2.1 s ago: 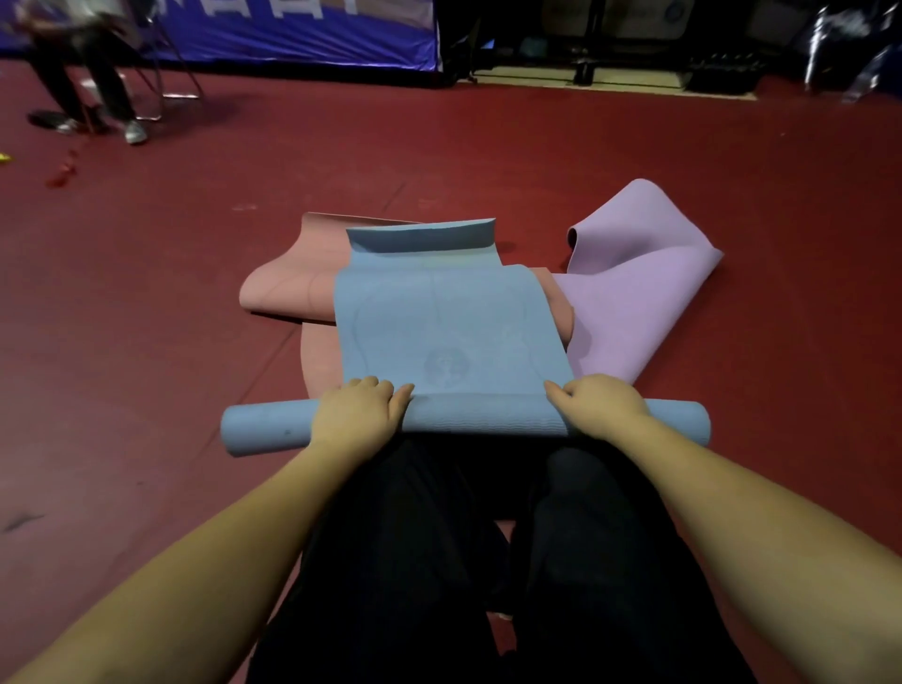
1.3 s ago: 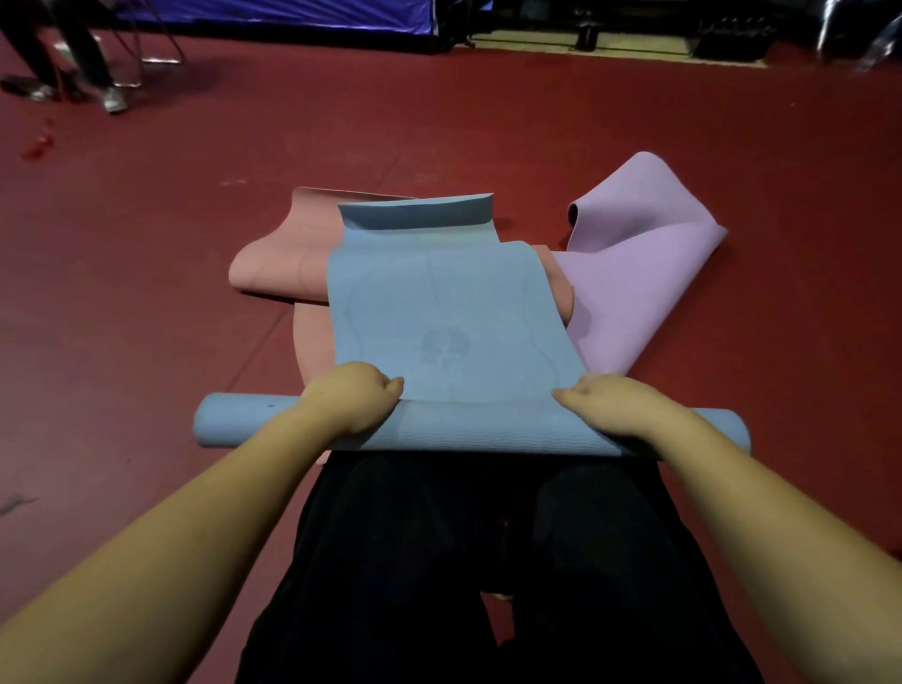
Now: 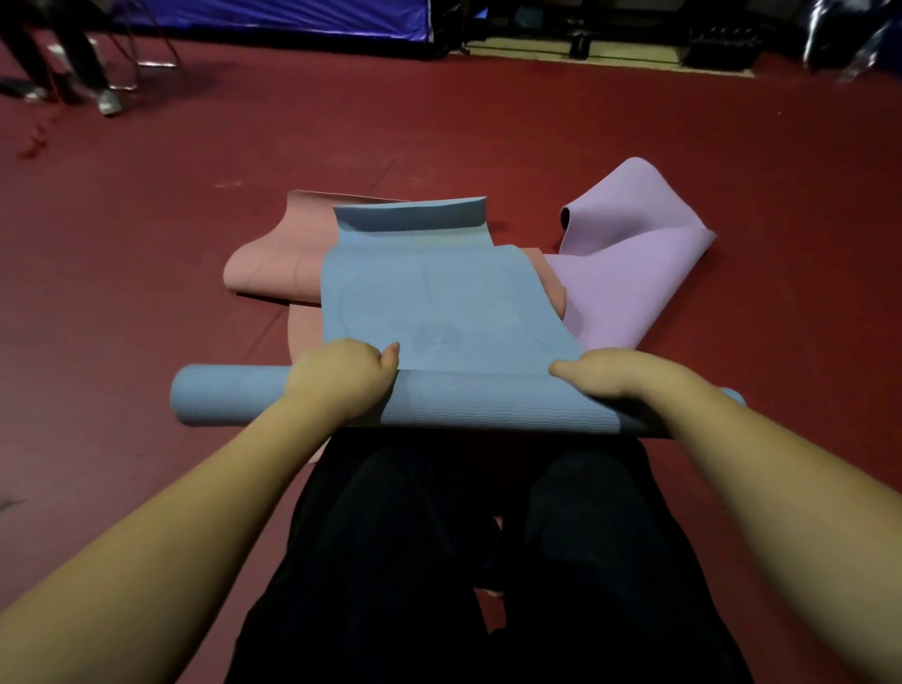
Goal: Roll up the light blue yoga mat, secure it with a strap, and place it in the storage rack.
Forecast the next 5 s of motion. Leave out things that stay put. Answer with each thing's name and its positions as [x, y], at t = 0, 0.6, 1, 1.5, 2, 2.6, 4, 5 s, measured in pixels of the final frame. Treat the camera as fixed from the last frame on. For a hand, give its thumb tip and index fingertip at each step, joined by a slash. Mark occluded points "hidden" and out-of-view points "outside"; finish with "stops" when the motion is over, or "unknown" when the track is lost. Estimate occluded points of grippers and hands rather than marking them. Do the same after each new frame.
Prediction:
left hand: [390, 340]/[364, 380] [379, 377]/[371, 400] [388, 366]/[376, 387] [390, 373]/[369, 403] [383, 339]/[361, 375] [378, 370]/[364, 387] [395, 364]/[365, 395] [404, 372]/[371, 404]
right hand: [554, 364]/[572, 372] [555, 374]/[575, 400] [548, 374]/[570, 399] [540, 361]/[556, 377] [548, 359]/[565, 369] [550, 380]/[565, 398] [538, 363]/[560, 374] [530, 339]/[544, 371]

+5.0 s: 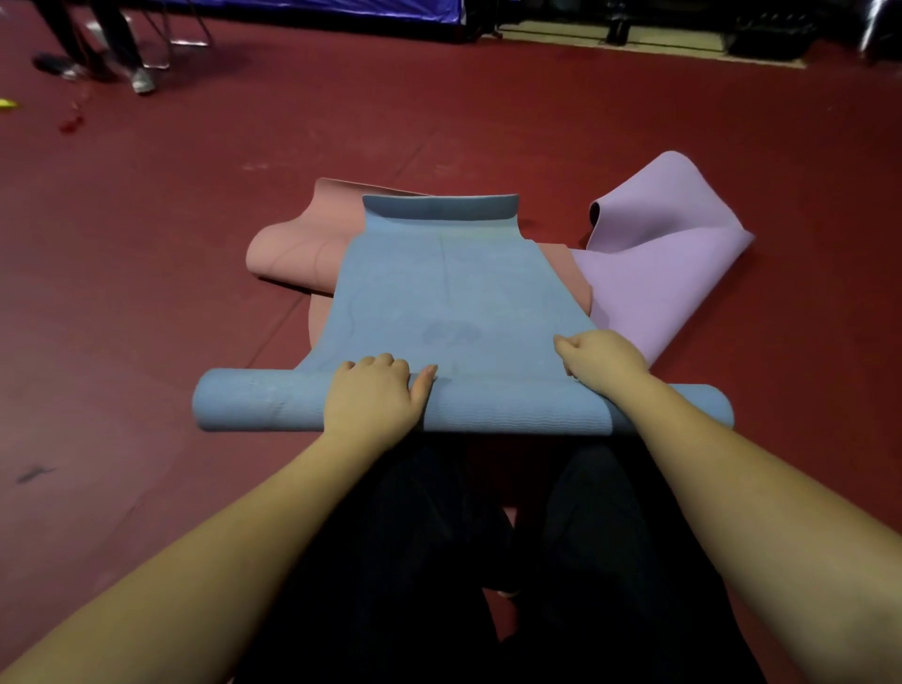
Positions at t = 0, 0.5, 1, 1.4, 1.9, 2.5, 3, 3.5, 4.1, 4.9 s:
left hand: [428, 371]/[392, 402] [432, 340]/[400, 361] [415, 348]/[391, 358] [428, 375]/[394, 394] [437, 340]/[407, 368] [435, 343]/[404, 349] [439, 373]/[402, 391] [448, 349]/[411, 375] [446, 333]/[411, 357] [444, 372]/[408, 392]
right hand: [558, 343]/[571, 376] [572, 367]/[584, 388] [573, 356]/[586, 375] [556, 361]/[566, 363] [561, 364]/[576, 377] [564, 362]/[585, 383] [552, 359]/[573, 367] [569, 338]/[580, 364] [568, 355]/[588, 374] [555, 358]/[570, 366]

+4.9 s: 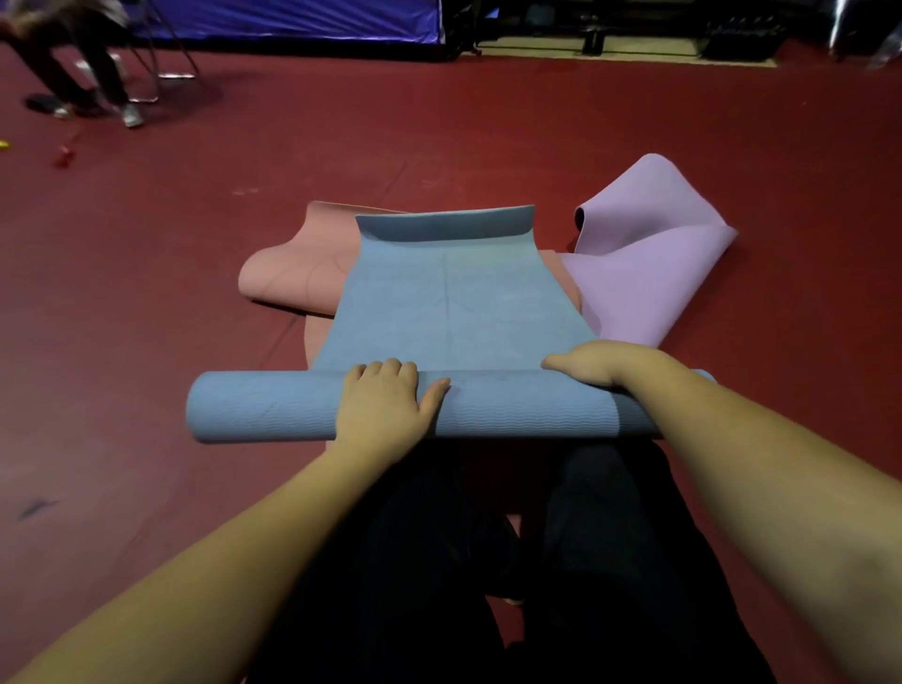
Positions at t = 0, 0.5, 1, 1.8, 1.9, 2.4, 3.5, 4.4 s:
left hand: [435, 381]/[401, 402] [441, 348]/[411, 375] [442, 341]/[409, 356] [451, 339]/[416, 363] [452, 348]/[416, 365] [453, 350]/[426, 355] [445, 336]/[412, 358] [456, 346]/[436, 347]
right hand: [544, 361]/[561, 368] [555, 354]/[568, 371] [543, 367]/[563, 372] [554, 343]/[578, 354] [553, 354]/[577, 360] [553, 358]/[576, 369] [540, 329]/[569, 345] [536, 373]/[571, 376]

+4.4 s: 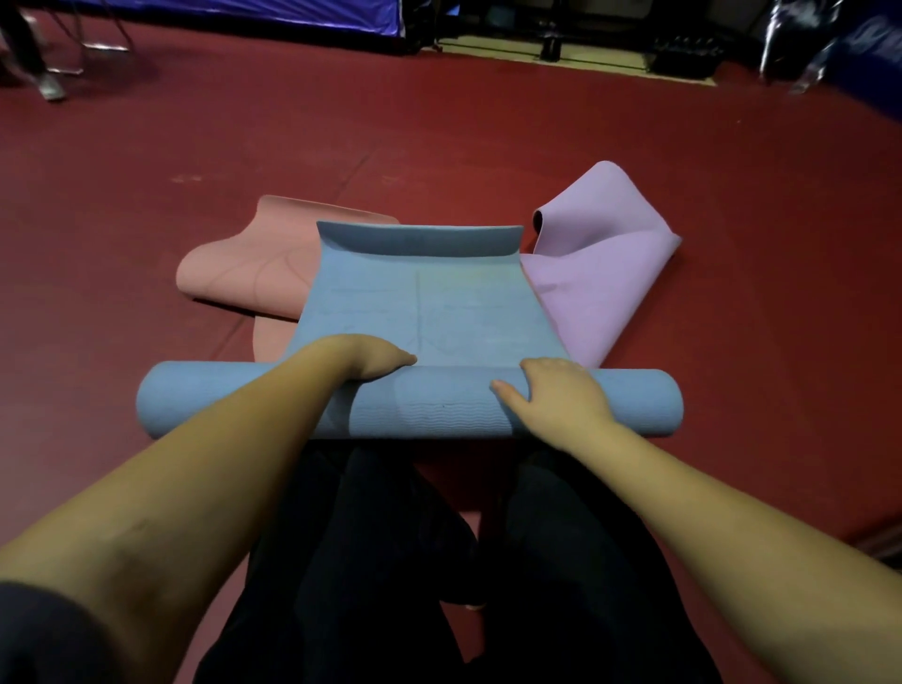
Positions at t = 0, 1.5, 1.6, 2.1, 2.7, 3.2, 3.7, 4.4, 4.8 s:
light blue yoga mat: [420, 369] [425, 400] [426, 396] [421, 390] [433, 385] [437, 400] [429, 393] [439, 386] [445, 388]
left hand: [415, 353]/[394, 353] [418, 357]/[389, 365] [421, 358]/[393, 364] [420, 350]/[397, 360] [416, 363]/[380, 383] [424, 346]/[389, 378] [425, 350]/[399, 355] [409, 349]/[386, 369] [415, 341]/[391, 363]
right hand: [496, 382]/[531, 383] [505, 340]/[524, 367] [511, 338]/[532, 370] [495, 381]/[526, 382] [487, 353]/[514, 370] [499, 352]/[515, 357] [508, 340]/[533, 372] [495, 353]/[521, 369] [499, 336]/[522, 361]

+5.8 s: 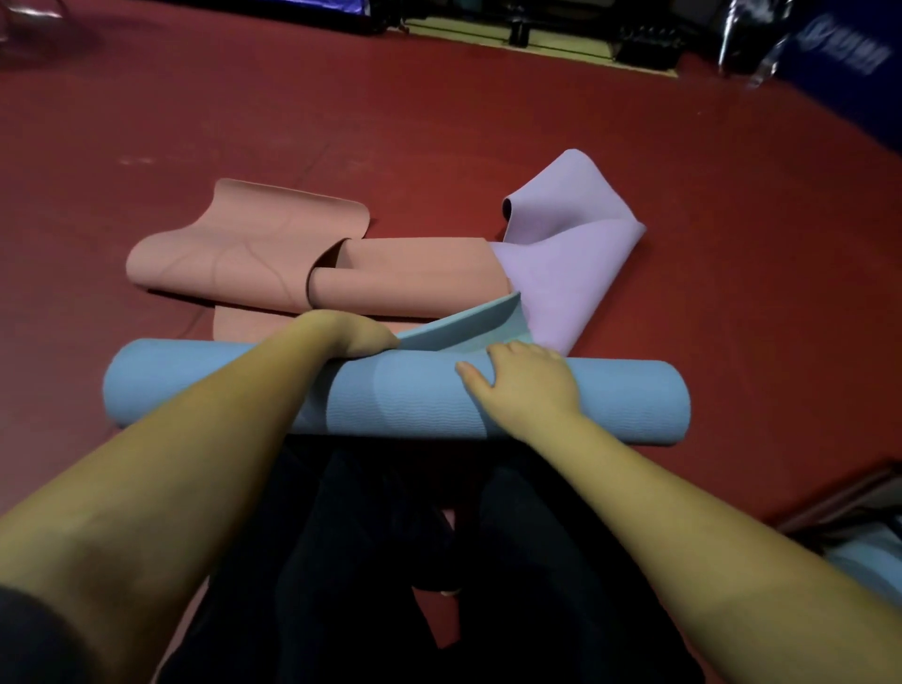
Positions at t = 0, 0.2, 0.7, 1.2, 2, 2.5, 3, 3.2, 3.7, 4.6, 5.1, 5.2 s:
light blue yoga mat: [403, 389] [399, 385] [407, 383] [422, 384] [414, 389] [405, 382] [414, 378] [416, 379] [408, 420] [414, 397] [405, 383] [401, 383]
left hand: [401, 350]/[388, 368] [393, 330]/[373, 349] [404, 428]/[371, 357] [393, 434]/[393, 339] [412, 323]/[392, 335] [399, 313]/[381, 331] [406, 332]/[370, 350] [405, 326]/[371, 346] [408, 346]/[367, 360] [405, 340]/[366, 373] [410, 323]/[372, 342] [408, 320]/[375, 345]
right hand: [463, 367]/[496, 361] [460, 356]/[490, 357] [458, 340]/[486, 354] [462, 327]/[490, 339] [470, 353]/[497, 355] [457, 349]/[488, 347] [454, 330]/[483, 346] [458, 326]/[484, 341] [452, 359]/[471, 341] [473, 309]/[490, 354] [465, 340]/[490, 339] [463, 339]/[492, 342]

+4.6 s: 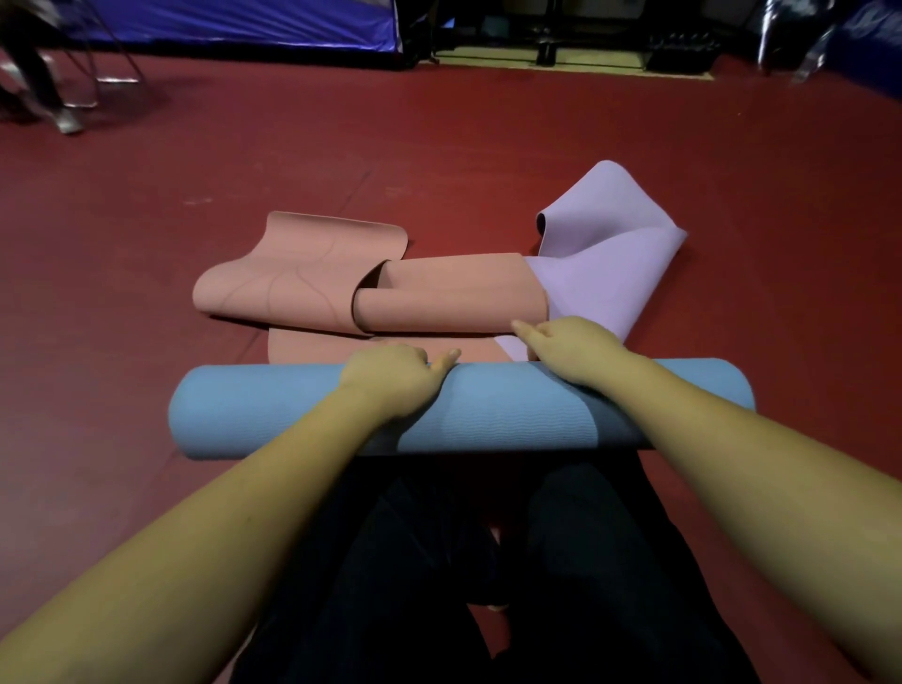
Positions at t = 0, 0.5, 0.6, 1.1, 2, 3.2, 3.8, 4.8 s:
light blue yoga mat: [462, 406] [452, 393] [449, 394] [458, 392] [469, 386] [479, 388] [477, 399] [466, 390]
left hand: [453, 352]/[416, 384] [456, 336]/[419, 356] [454, 333]/[422, 358] [427, 465]/[431, 364] [470, 401]/[448, 356] [432, 441]/[446, 348] [452, 468]/[466, 363] [468, 438]/[440, 377]
right hand: [516, 321]/[534, 364] [510, 351]/[534, 350] [508, 349]/[535, 353] [504, 339]/[532, 364] [518, 332]/[541, 357] [508, 334]/[540, 356] [521, 344]/[540, 366] [502, 342]/[529, 360]

